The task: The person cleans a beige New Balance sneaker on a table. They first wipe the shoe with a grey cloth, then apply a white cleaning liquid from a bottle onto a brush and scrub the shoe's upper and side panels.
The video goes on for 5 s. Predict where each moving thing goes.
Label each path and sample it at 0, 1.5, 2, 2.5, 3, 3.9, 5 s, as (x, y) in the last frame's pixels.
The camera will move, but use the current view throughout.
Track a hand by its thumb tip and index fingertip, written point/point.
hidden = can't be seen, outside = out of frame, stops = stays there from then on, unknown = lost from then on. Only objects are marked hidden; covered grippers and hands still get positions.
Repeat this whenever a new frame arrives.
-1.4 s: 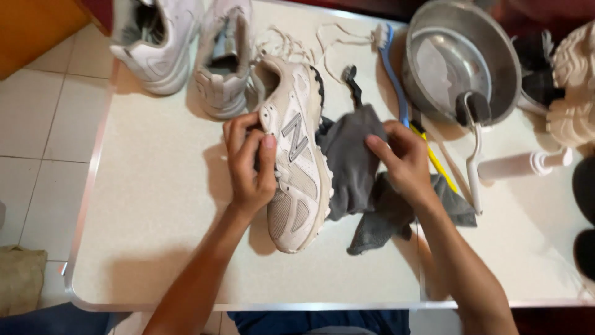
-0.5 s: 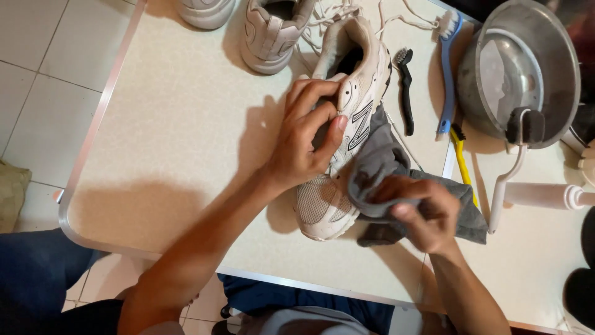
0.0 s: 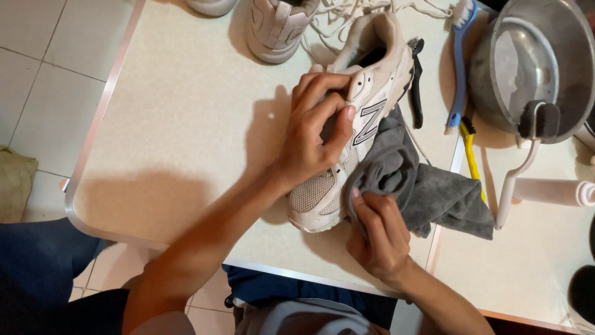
beige New Balance sneaker: (358, 126) (359, 120) (373, 127) (374, 128) (363, 129) stops
grey cloth: (390, 172) (419, 163) stops
white pump bottle: (558, 192) (558, 192) (556, 192) (508, 191) (394, 190) (386, 224) (383, 225)
left hand: (350, 108)/(347, 118) (341, 98)/(336, 113) (357, 114)/(348, 123) (363, 116)/(354, 124) (363, 118)/(348, 128) (354, 115)/(349, 121) (355, 115)/(348, 123)
right hand: (362, 207)/(355, 197) (537, 131)/(585, 123) (551, 175)/(586, 194) (476, 191)/(542, 176) (365, 220)/(361, 176) (359, 255)/(372, 216) (347, 242)/(361, 222)

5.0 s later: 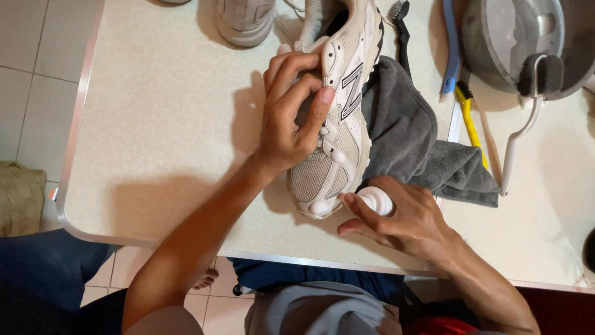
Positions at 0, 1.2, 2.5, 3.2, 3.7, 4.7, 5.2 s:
white pump bottle: (374, 203) (577, 167) stops
white-handled brush with grey head: (532, 116) (533, 110) (397, 95) (421, 118) (390, 163) (390, 180) (393, 176)
left hand: (325, 91)/(322, 101) (331, 84)/(323, 98) (330, 86)/(337, 85) (327, 82)/(332, 85) (330, 85)/(336, 88) (317, 76)/(321, 85) (315, 73)/(314, 83)
right hand: (338, 224)/(348, 203) (519, 119)/(546, 113) (408, 96)/(363, 104) (434, 112)/(393, 117) (412, 155)/(363, 163) (420, 161)/(373, 171) (399, 160)/(375, 165)

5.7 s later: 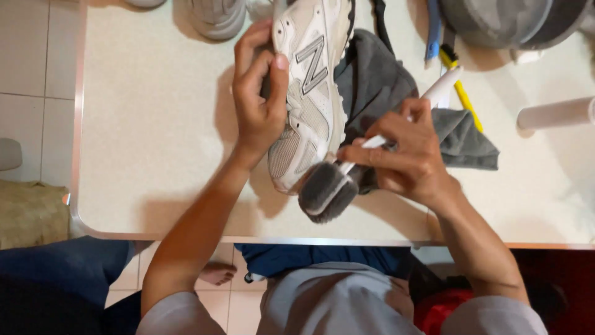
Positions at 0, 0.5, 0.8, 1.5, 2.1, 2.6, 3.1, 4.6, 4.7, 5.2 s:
white-handled brush with grey head: (370, 145) (373, 147) (371, 154) (387, 146) (396, 125) (377, 107) (365, 100) (378, 88) (351, 142) (341, 162)
left hand: (277, 61)/(288, 58) (274, 64)/(283, 68) (273, 64)/(283, 67) (278, 63)/(286, 69) (279, 64)/(279, 86) (280, 65)/(287, 74) (279, 65)/(289, 65) (281, 62)/(291, 62) (281, 60)/(290, 62) (278, 61)/(287, 66)
right hand: (362, 139)/(349, 141) (373, 136)/(352, 143) (364, 139)/(352, 146) (391, 127)/(363, 142) (365, 156)/(364, 128) (362, 163)/(354, 114) (341, 167)/(337, 119) (352, 166)/(351, 114) (342, 196)/(338, 147) (325, 220)/(324, 166)

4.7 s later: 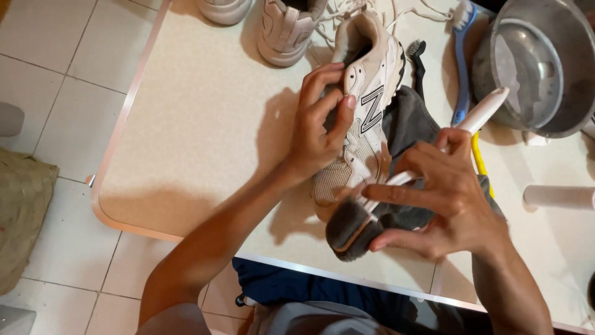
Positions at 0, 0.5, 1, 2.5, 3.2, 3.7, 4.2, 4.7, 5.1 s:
white-handled brush with grey head: (398, 181) (387, 197) (413, 194) (405, 193) (441, 155) (431, 159) (413, 166) (403, 183) (444, 162)
left hand: (349, 95)/(351, 98) (346, 95)/(347, 101) (344, 94)/(348, 99) (338, 93)/(343, 97) (342, 96)/(342, 107) (342, 95)/(344, 104) stops
right hand: (382, 229)/(383, 182) (362, 249)/(368, 198) (402, 234)/(398, 184) (398, 236)/(391, 185) (412, 213)/(412, 167) (402, 220)/(400, 171) (386, 224)/(386, 174) (392, 230)/(389, 181) (421, 216)/(417, 171)

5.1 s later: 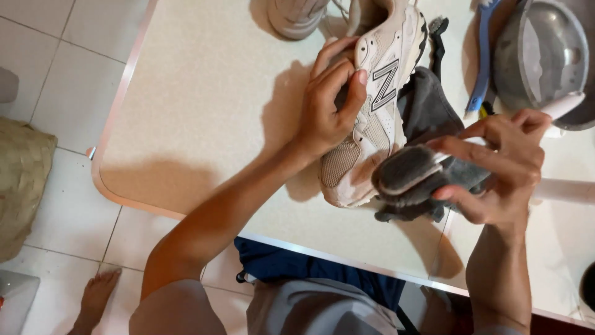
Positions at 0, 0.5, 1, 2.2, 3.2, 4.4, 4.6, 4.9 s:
beige New Balance sneaker: (374, 100) (377, 96) (376, 96) (376, 96) (383, 100) (386, 101) stops
white-handled brush with grey head: (461, 149) (425, 155) (411, 167) (419, 185) (449, 102) (449, 100) (437, 120) (453, 104)
left hand: (361, 71)/(362, 80) (364, 74)/(363, 83) (364, 71)/(364, 80) (361, 70)/(357, 85) (376, 78)/(373, 88) (379, 81)/(377, 87) stops
right hand: (431, 203)/(430, 158) (396, 210)/(398, 160) (394, 213)/(397, 164) (402, 227)/(400, 177) (421, 161)/(419, 115) (422, 164)/(420, 119) (425, 174)/(413, 131) (426, 164)/(426, 120)

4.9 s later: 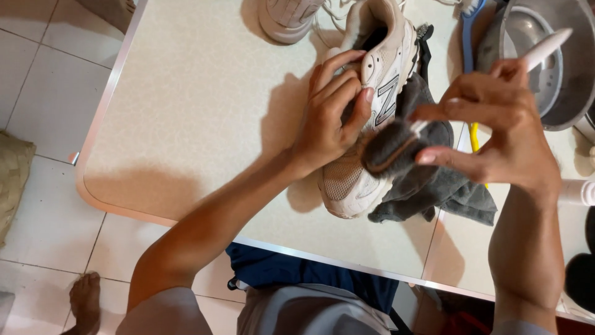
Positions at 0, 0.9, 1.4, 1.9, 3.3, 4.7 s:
white-handled brush with grey head: (441, 110) (438, 154) (430, 180) (461, 175) (426, 190) (446, 140)
left hand: (371, 90)/(367, 98) (360, 84)/(358, 92) (358, 83)/(353, 99) (357, 85)/(351, 100) (356, 84)/(350, 100) (359, 88)/(351, 105)
right hand: (416, 168)/(415, 126) (404, 203)/(410, 157) (374, 232)/(395, 181) (411, 226)/(418, 179) (412, 226)/(412, 181) (412, 194)/(413, 152)

